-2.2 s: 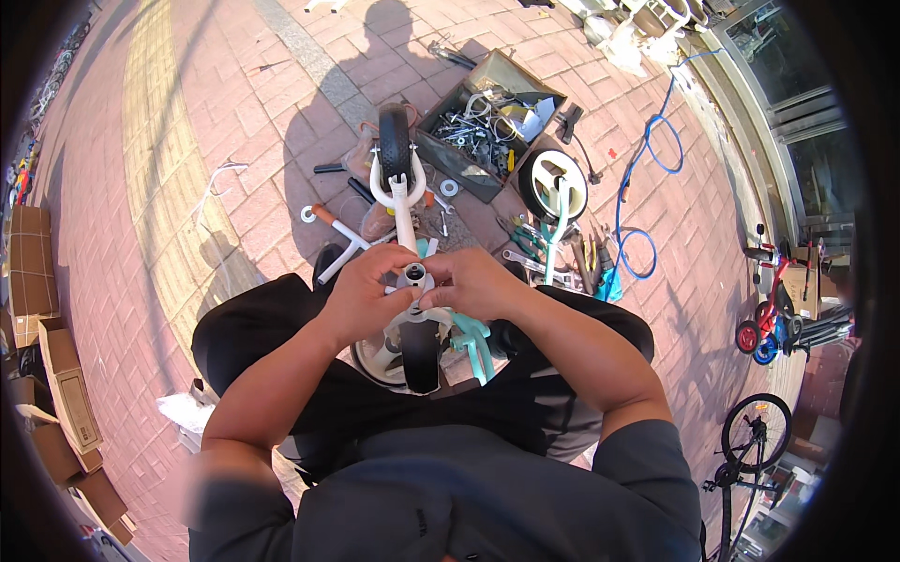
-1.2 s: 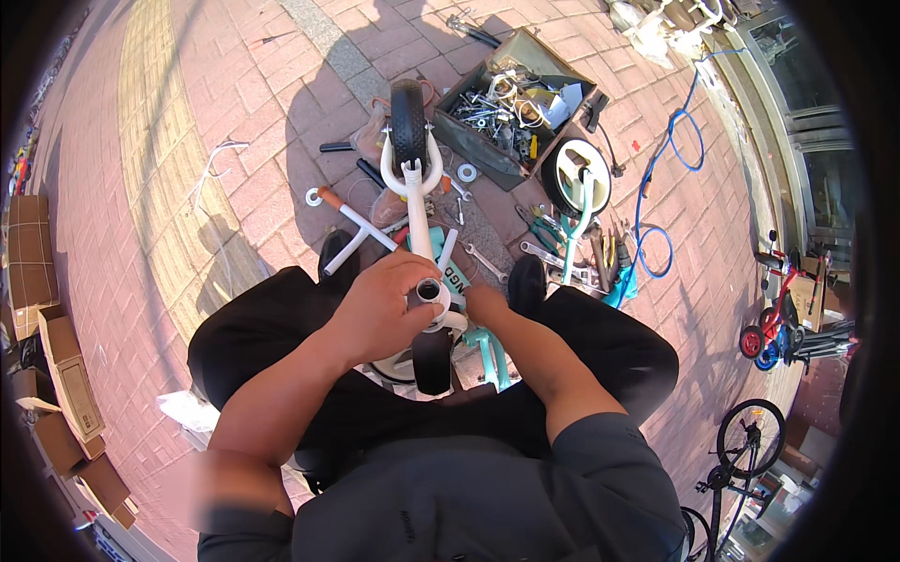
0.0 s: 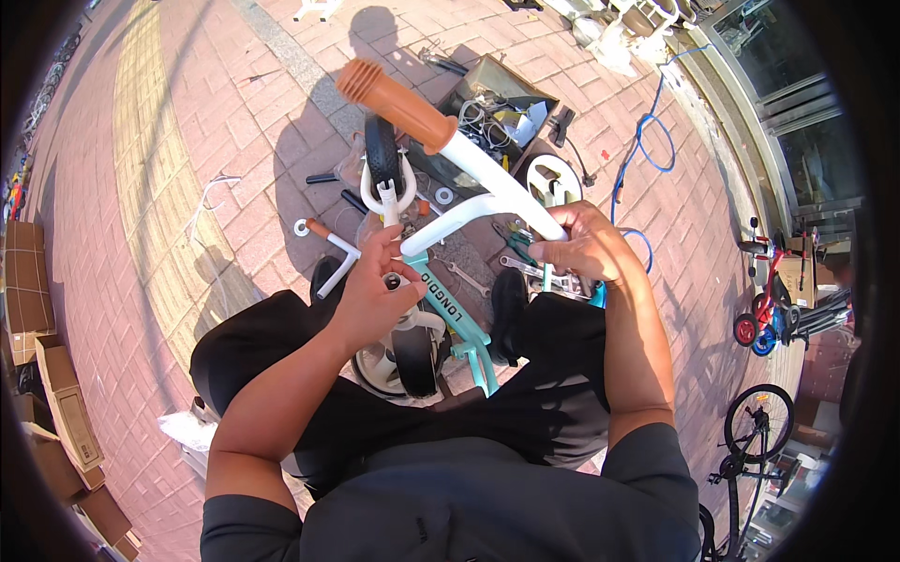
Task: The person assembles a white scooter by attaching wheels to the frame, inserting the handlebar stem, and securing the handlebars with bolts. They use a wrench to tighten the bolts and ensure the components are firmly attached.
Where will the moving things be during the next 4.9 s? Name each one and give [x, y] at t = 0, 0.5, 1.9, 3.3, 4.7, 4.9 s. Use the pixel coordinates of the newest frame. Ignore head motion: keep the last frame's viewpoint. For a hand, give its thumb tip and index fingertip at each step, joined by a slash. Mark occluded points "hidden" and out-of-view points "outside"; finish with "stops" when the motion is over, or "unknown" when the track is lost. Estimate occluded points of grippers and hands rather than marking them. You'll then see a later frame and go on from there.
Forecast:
white balance bike frame with wheels: [395, 267] [403, 286] [405, 270] [413, 294] [411, 306] [412, 307]
white handlebar with orange grips: [499, 190] [461, 175] [371, 139] [366, 144] [337, 149] [333, 150]
orange stem clamp collar: [423, 208] hidden [472, 214] [448, 271] [416, 274] [412, 272]
left hand: [422, 286]/[405, 232] [413, 258]/[412, 258] [376, 225]/[394, 253] [416, 243]/[418, 230] [398, 227]/[414, 228] [399, 227]/[414, 227]
right hand: [531, 251]/[539, 248] [549, 159]/[539, 177] [472, 193]/[458, 199] [438, 299]/[431, 248] [412, 301]/[405, 261] [411, 300]/[405, 265]

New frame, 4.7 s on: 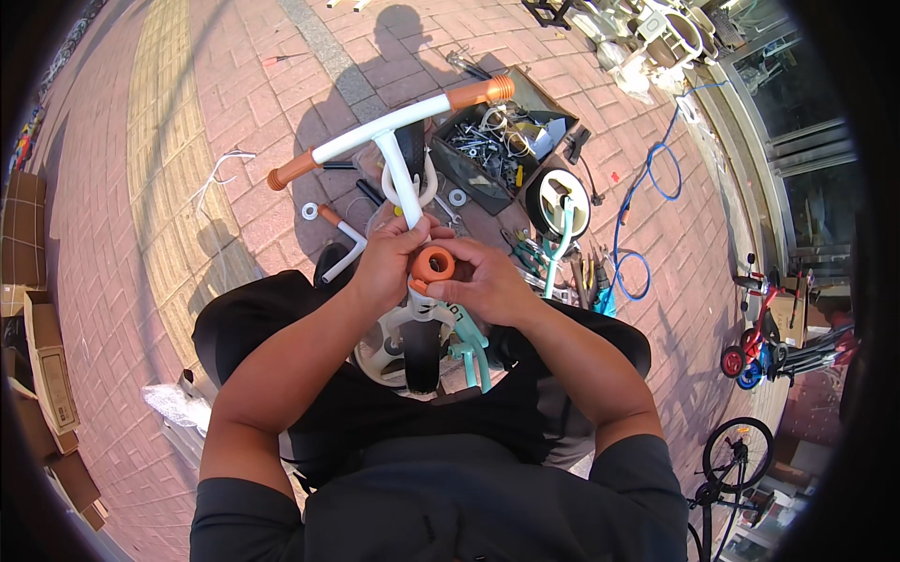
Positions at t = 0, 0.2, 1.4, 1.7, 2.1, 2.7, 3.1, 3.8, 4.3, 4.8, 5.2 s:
white handlebar with orange grips: [382, 131] [379, 130] [380, 121] [374, 124] [372, 123] [364, 130] [361, 130] [347, 140] [348, 139] [354, 134] [339, 147]
left hand: [421, 218]/[435, 221] [421, 219]/[435, 221] [439, 225]/[447, 226] [439, 226]/[447, 224] [438, 226]/[446, 224] [435, 225]/[445, 225] [432, 224]/[443, 224] [425, 220]/[436, 222] [427, 222]/[437, 226] [432, 222]/[443, 225] [426, 218]/[439, 222]
right hand: [430, 290]/[425, 252] [429, 289]/[424, 256] [433, 294]/[459, 271] [437, 299]/[462, 271] [438, 303]/[462, 281] [435, 302]/[457, 282] [432, 302]/[456, 279] [421, 303]/[437, 254] [427, 319]/[450, 279] [435, 304]/[449, 284] [453, 287]/[458, 273]

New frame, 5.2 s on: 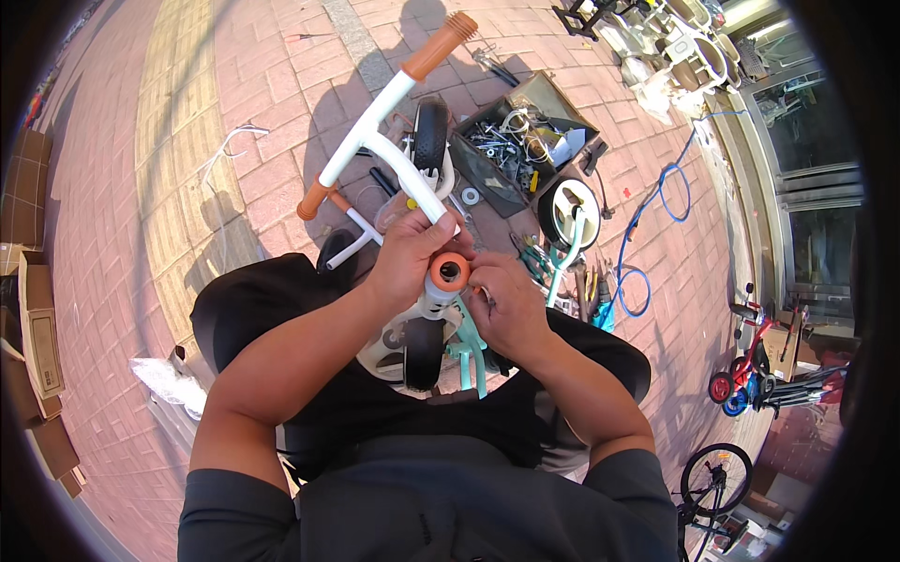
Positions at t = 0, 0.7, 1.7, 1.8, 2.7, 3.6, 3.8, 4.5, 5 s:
white balance bike frame with wheels: [437, 298] [437, 301] [432, 297] [440, 292] [439, 294] [444, 279] [444, 279] [444, 279] [453, 284]
white handlebar with orange grips: [364, 132] [365, 128] [368, 127] [372, 127] [380, 124] [421, 175] [419, 174] [423, 126] [400, 135]
orange stem clamp collar: [450, 271] [454, 279] [448, 303] [435, 323] hidden hidden hidden [520, 246] [482, 263]
left hand: [447, 215]/[459, 221] [459, 221]/[465, 224] [460, 223]/[466, 225] [462, 224]/[467, 227] [464, 224]/[467, 233] [486, 275]/[489, 277] [486, 277]/[488, 278] [485, 220]/[485, 232] [476, 218]/[481, 230]
right hand: [466, 288]/[474, 275] [483, 275]/[471, 265] [464, 305]/[480, 273] [448, 310]/[463, 280] [462, 273]/[466, 278] [399, 337]/[386, 331] [399, 334]/[389, 328] [514, 265]/[523, 260] [485, 259]/[470, 270]

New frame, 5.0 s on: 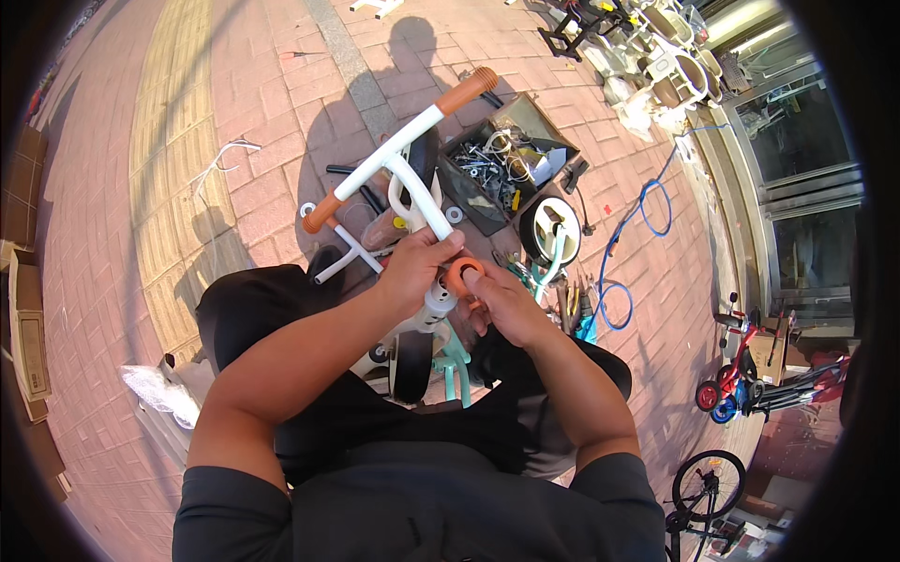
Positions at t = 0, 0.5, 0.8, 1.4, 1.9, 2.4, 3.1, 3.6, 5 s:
white balance bike frame with wheels: [437, 299] [436, 305] [434, 308] [431, 314] [430, 314] [419, 317] [417, 318] [422, 300] [422, 286]
white handlebar with orange grips: [388, 155] [385, 155] [377, 159] [378, 159] [385, 157] [380, 156] [399, 144] [495, 161] [462, 203]
orange stem clamp collar: [464, 275] [456, 278] [450, 281] [449, 284] [449, 287] [441, 291] [440, 292] [447, 279] [440, 283]
left hand: [458, 234]/[463, 245] [456, 231]/[460, 243] [450, 228]/[457, 242] [450, 230]/[456, 245] [455, 235]/[460, 246] [451, 236]/[456, 251] [458, 250]/[454, 254] [475, 291]/[469, 267] [443, 267]/[446, 260]
right hand: [467, 271]/[453, 283] [454, 284]/[464, 257] [450, 280]/[455, 254] [447, 324]/[452, 261] [441, 321]/[453, 270] [429, 324]/[445, 273] [441, 318]/[456, 266] [469, 218]/[470, 203] [453, 272]/[472, 252]

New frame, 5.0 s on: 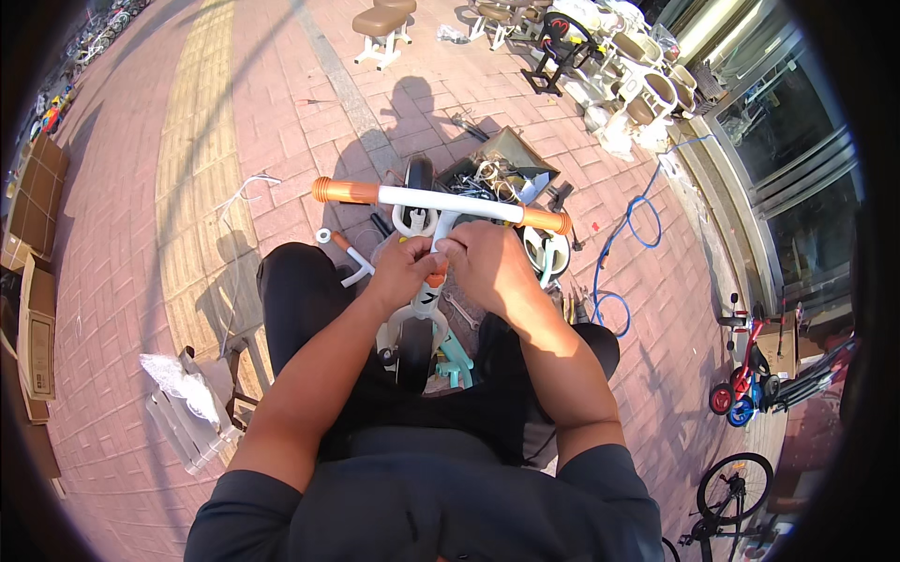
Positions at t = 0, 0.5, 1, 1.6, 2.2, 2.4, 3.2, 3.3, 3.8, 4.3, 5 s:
right hand: [440, 243]/[457, 233] [397, 226]/[435, 209] [386, 192]/[437, 188] [394, 220]/[436, 213] [429, 287]/[446, 279] [437, 282]/[452, 288] [429, 277]/[447, 281] [431, 278]/[446, 286] [435, 271]/[453, 283] [428, 274]/[444, 288] [428, 276]/[452, 284]

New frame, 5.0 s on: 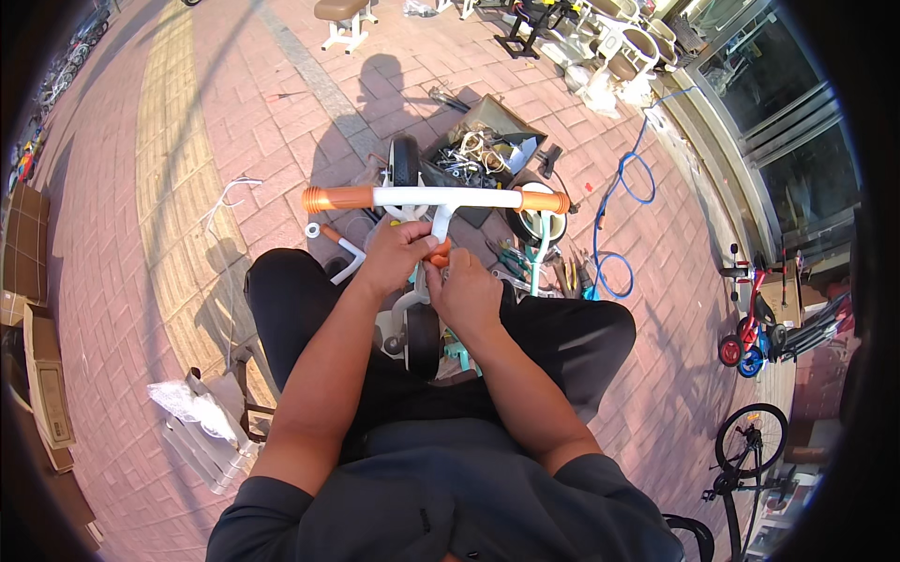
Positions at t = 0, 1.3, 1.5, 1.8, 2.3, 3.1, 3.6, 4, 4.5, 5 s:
white balance bike frame with wheels: [420, 282] [421, 279] [420, 279] [419, 281] [420, 279] [419, 281] [420, 279] [425, 276] [403, 236] [339, 162]
white handlebar with orange grips: [446, 200] [446, 200] [446, 200] [446, 200] [446, 200] [446, 200] [446, 200] [445, 190] [405, 126] outside
orange stem clamp collar: [439, 253] [435, 250] [434, 252] [438, 248] [435, 251] [439, 247] [439, 241] [434, 241] [398, 197] [292, 48]
left hand: [437, 242]/[441, 239] [429, 238]/[435, 234] [427, 236]/[435, 231] [431, 235]/[438, 232] [425, 235]/[433, 231] [432, 232]/[442, 228] [431, 234]/[439, 230] [426, 264]/[428, 231] [418, 245]/[403, 221] [317, 182]/[326, 147]
right hand: [425, 261]/[451, 266] [428, 258]/[446, 270] [426, 261]/[453, 261] [424, 259]/[445, 267] [429, 252]/[441, 270] [425, 254]/[445, 262] [432, 244]/[448, 267] [430, 258]/[443, 276] [455, 284]/[469, 293] [463, 226]/[483, 205]

